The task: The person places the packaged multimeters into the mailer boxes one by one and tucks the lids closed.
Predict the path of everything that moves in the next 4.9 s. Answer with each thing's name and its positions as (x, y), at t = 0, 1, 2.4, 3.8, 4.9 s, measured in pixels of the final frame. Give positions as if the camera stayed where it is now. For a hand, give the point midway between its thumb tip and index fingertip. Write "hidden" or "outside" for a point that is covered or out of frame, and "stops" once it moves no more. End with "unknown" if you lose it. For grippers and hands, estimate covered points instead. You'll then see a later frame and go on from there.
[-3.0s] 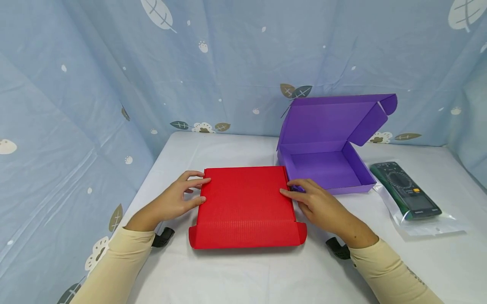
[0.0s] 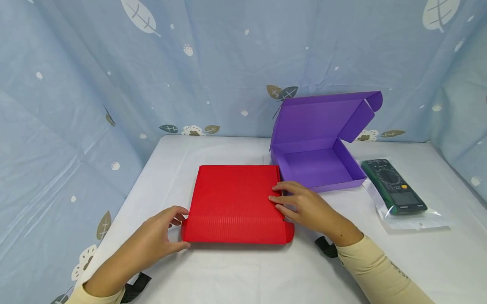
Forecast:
left hand: (185, 233) (185, 230) (197, 212) (202, 203) (202, 203)

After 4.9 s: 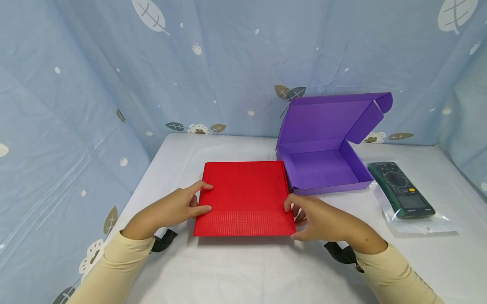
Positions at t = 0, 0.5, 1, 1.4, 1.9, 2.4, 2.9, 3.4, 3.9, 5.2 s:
red mailer box: (245, 199) (245, 198) (245, 198) (244, 199) (244, 198) (244, 197) (245, 196) (245, 194) (245, 193) (235, 165)
left hand: (209, 202) (208, 202) (209, 203) (210, 208) (211, 207) (211, 209) (212, 209) (212, 208) (212, 207) (205, 173)
right hand: (290, 229) (290, 227) (285, 220) (281, 210) (281, 212) (280, 213) (281, 212) (282, 211) (281, 209) (271, 188)

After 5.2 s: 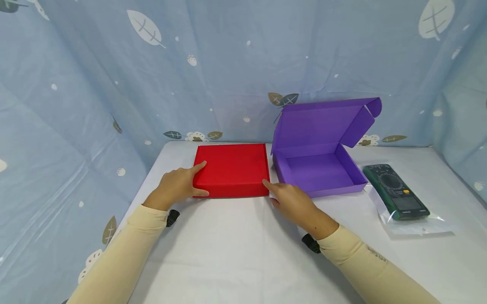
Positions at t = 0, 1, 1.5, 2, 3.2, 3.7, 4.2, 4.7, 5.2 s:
purple mailer box: (317, 155) (317, 155) (317, 155) (317, 155) (316, 160) (315, 164) (315, 171) (315, 179) (314, 180)
left hand: (203, 180) (203, 166) (239, 170) (276, 179) (280, 196) (277, 202) (275, 212) (271, 221) (270, 222)
right hand: (267, 192) (297, 194) (337, 183) (348, 182) (356, 187) (378, 184) (384, 187) (385, 187) (390, 191)

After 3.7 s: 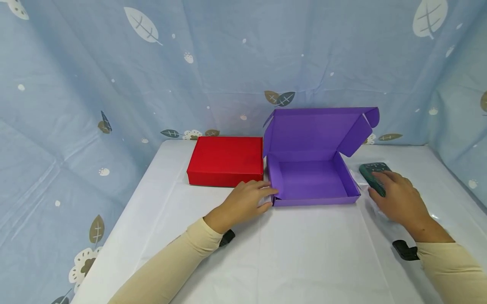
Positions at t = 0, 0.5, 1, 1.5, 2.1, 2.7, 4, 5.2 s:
purple mailer box: (310, 162) (311, 169) (310, 177) (310, 178) (310, 179) stops
green multimeter in plastic bag: (391, 190) (389, 191) (388, 192) (388, 194) (391, 207) (400, 219) (382, 234) (321, 207)
left hand: (273, 199) (271, 210) (267, 218) (266, 219) (265, 219) (264, 219) (264, 219) (262, 223)
right hand: (374, 182) (380, 185) (380, 185) (386, 189) (390, 201) (396, 212) (373, 228) (313, 205)

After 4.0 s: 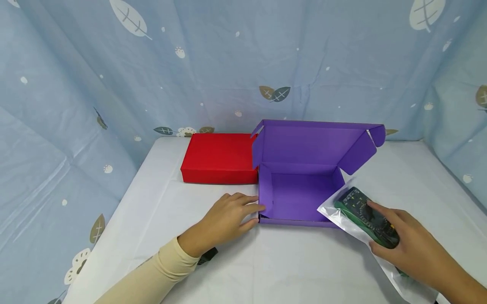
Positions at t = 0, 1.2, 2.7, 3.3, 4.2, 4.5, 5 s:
green multimeter in plastic bag: (378, 231) (317, 204) (306, 195) (305, 196) stops
right hand: (369, 224) (309, 202) (297, 196) (295, 198) stops

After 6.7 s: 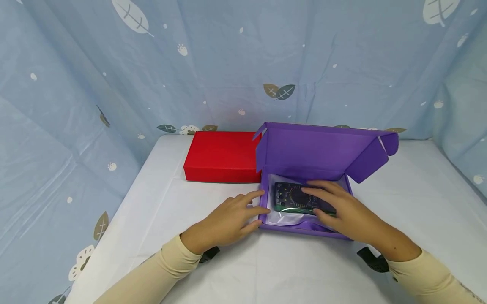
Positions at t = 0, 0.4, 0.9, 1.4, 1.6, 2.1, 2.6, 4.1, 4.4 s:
left hand: (264, 220) (264, 220) (264, 220) (260, 197) (249, 179) (251, 159) (257, 162) (266, 175) (265, 174)
right hand: (308, 202) (318, 201) (331, 196) (375, 179) (397, 175) (421, 162) (397, 158) (370, 164) (369, 165)

